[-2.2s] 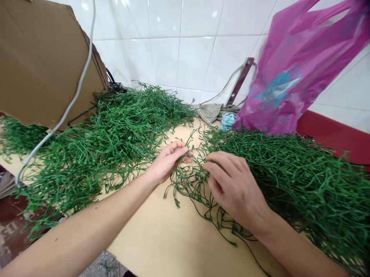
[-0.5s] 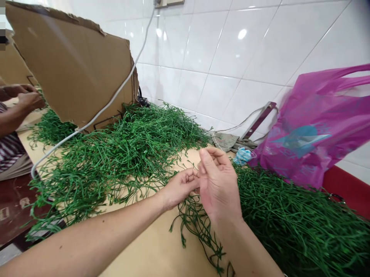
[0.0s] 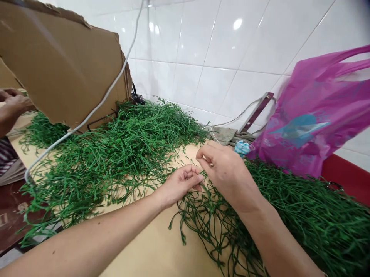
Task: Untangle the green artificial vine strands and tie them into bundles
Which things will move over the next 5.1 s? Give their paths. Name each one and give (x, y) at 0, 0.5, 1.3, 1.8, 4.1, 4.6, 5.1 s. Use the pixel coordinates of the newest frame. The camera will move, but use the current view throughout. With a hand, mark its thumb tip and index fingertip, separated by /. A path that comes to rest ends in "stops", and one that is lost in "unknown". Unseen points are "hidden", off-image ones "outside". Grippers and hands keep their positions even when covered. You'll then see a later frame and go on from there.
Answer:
green artificial vine sprig: (201, 182) (213, 183) (224, 197) (218, 197) (207, 187) (210, 184) (229, 196)
left hand: (211, 177)/(203, 179) (218, 185)/(212, 182) (233, 201)/(219, 197) (226, 200)/(214, 203) (211, 169)/(206, 171) (221, 178)/(215, 178) (230, 210)/(217, 193)
right hand: (204, 159)/(201, 166) (220, 185)/(213, 179) (228, 203)/(229, 207) (228, 201)/(220, 203) (232, 217)/(231, 229) (218, 207)/(204, 201) (232, 197)/(235, 207)

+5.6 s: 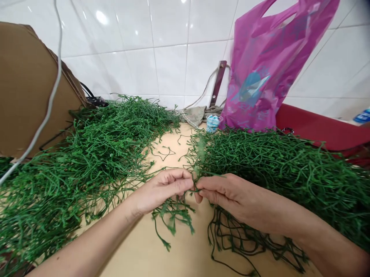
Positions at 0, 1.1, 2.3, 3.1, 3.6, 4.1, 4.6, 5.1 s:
green artificial vine sprig: (195, 183) (191, 172) (191, 169) (191, 164) (193, 170) (174, 161) (189, 169) (188, 168)
left hand: (196, 182)/(191, 193) (188, 172)/(190, 172) (193, 177)/(187, 176) (184, 168)/(184, 172) (188, 173)/(187, 176) (177, 163)/(172, 163) (189, 175)/(184, 175) (185, 171)/(180, 173)
right hand: (199, 189)/(201, 208) (199, 171)/(194, 175) (194, 169)/(193, 171) (209, 179)/(202, 157) (196, 171)/(193, 178) (230, 152)/(230, 149) (197, 172)/(189, 168) (195, 172)/(189, 174)

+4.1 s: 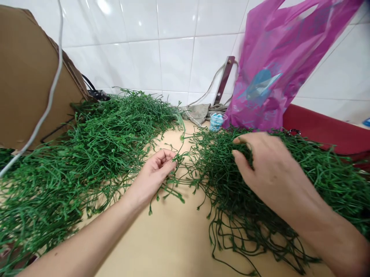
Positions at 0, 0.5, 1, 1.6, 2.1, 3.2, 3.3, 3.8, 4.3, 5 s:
green artificial vine sprig: (177, 158) (193, 167) (191, 166) (198, 172) (189, 163) (201, 170) (202, 171) (196, 178) (185, 193) (187, 162)
left hand: (180, 161)/(176, 161) (192, 174)/(187, 174) (188, 170)/(184, 171) (198, 177)/(192, 179) (195, 169)/(186, 171) (213, 179)/(205, 180) (214, 182)/(207, 184) (203, 180)/(192, 188) (194, 191)/(165, 205) (193, 172)/(187, 160)
right hand: (236, 151)/(236, 149) (201, 171)/(193, 167) (199, 171)/(193, 173) (203, 173)/(202, 182) (253, 141)/(244, 131) (214, 169)/(223, 187) (215, 170)/(223, 189) (216, 186)/(208, 197) (206, 209)/(216, 233) (216, 161)/(206, 157)

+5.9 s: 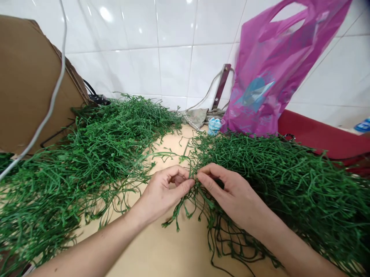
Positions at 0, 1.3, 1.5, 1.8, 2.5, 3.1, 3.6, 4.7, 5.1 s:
green artificial vine sprig: (192, 175) (186, 181) (188, 177) (190, 170) (188, 175) (185, 185) (189, 187) (188, 186) (197, 181)
left hand: (193, 182)/(188, 186) (186, 174)/(189, 190) (185, 169)/(189, 181) (190, 172)/(190, 182) (193, 181)/(187, 187) (200, 189)/(196, 186) (205, 198)/(195, 206) (185, 165)/(198, 171) (205, 189)/(197, 187)
right hand: (196, 177)/(196, 184) (258, 144)/(253, 145) (253, 144)/(245, 137) (215, 163)/(207, 169) (195, 179)/(197, 197) (190, 191)/(194, 210) (185, 228)/(191, 235) (194, 188)/(190, 191) (199, 184)/(200, 182)

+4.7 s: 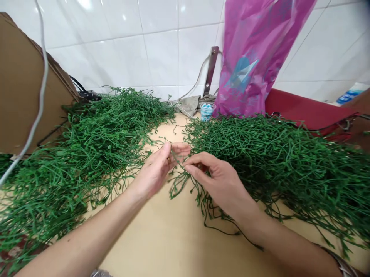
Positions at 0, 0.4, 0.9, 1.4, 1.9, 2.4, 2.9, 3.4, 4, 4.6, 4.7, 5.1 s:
green artificial vine sprig: (180, 163) (188, 159) (186, 163) (182, 158) (185, 161) (165, 158) (183, 163) (186, 167) (179, 160) (184, 164) (184, 162) (173, 152)
left hand: (175, 145)/(188, 150) (194, 164)/(189, 164) (186, 163)/(181, 169) (189, 163)/(182, 166) (190, 162)/(183, 167) (183, 153)/(174, 158) (189, 165)/(180, 165) (192, 171)/(184, 171) (188, 165)/(181, 163) (191, 165)/(186, 166) (190, 164)/(186, 164) (180, 152)/(174, 154)
right hand: (186, 165)/(182, 168) (189, 160)/(191, 160) (194, 169)/(194, 171) (215, 150)/(203, 156) (194, 166)/(194, 170) (219, 146)/(211, 152) (190, 164)/(190, 161) (194, 171)/(193, 176) (210, 150)/(202, 149) (194, 169)/(193, 175) (194, 167)/(194, 175) (202, 150)/(197, 151)

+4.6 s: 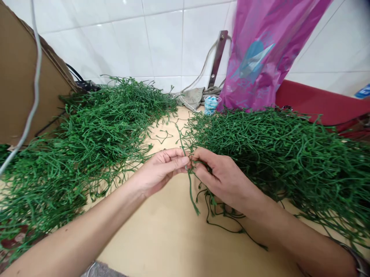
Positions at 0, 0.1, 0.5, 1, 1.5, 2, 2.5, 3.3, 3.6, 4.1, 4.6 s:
green artificial vine sprig: (187, 159) (187, 157) (175, 146) (185, 153) (187, 158) (186, 158) (184, 160) (188, 150) (179, 151) (177, 146) outside
left hand: (194, 160)/(188, 161) (193, 159)/(189, 159) (182, 146)/(176, 148) (191, 158)/(185, 159) (194, 164)/(189, 155) (188, 172)/(187, 167) (190, 175)/(184, 176) (191, 154)/(191, 154) (178, 139)/(180, 149) (185, 151)/(192, 160) (179, 228)/outside
right hand: (197, 164)/(196, 171) (197, 163)/(197, 171) (207, 144)/(201, 146) (189, 167)/(187, 170) (193, 159)/(190, 159) (193, 164)/(188, 172) (196, 164)/(191, 177) (196, 159)/(185, 153) (196, 159)/(190, 167) (197, 169)/(192, 171) (211, 156)/(198, 152)

